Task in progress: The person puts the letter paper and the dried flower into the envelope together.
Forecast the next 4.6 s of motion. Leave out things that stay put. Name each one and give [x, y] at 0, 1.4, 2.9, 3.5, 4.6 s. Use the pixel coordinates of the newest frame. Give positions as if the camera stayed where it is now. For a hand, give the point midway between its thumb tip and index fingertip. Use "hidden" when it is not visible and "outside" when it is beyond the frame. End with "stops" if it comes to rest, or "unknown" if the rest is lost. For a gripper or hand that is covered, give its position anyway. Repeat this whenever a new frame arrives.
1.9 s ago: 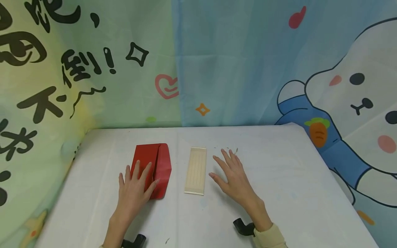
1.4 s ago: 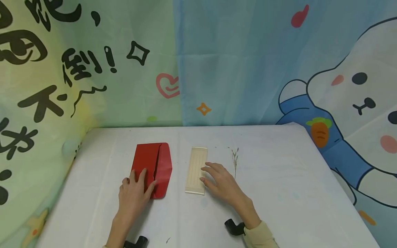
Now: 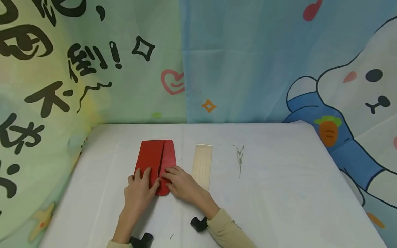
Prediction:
folded cream letter paper: [202, 167] [202, 167] [201, 168] [201, 169] [190, 168]
left hand: [164, 173] [170, 181] stops
right hand: [174, 177] [175, 180] [209, 168] [212, 165] [205, 164]

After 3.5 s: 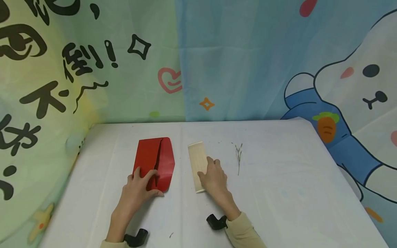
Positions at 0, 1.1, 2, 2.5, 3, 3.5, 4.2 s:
folded cream letter paper: [199, 167] [188, 167] [168, 163] [162, 163] [159, 164] [156, 165] hidden
right hand: [211, 163] [204, 163] [184, 161] [177, 163] [172, 164] [168, 164] [173, 165]

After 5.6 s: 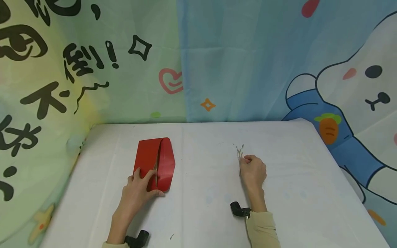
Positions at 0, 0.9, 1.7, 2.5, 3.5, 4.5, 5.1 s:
dried flower sprig: [240, 158] [237, 158] [236, 156] [231, 156] [215, 157] [196, 157] [184, 159]
right hand: [249, 156] [246, 159] [244, 158] [238, 158] [223, 158] [205, 159] [195, 162]

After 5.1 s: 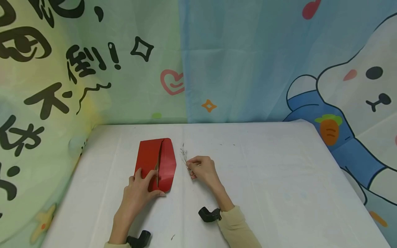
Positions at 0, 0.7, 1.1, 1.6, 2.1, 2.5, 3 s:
dried flower sprig: [185, 160] [173, 162] [164, 163] [159, 165] hidden hidden hidden
right hand: [196, 162] [183, 165] [176, 167] [171, 167] [166, 165] [166, 165] [182, 159]

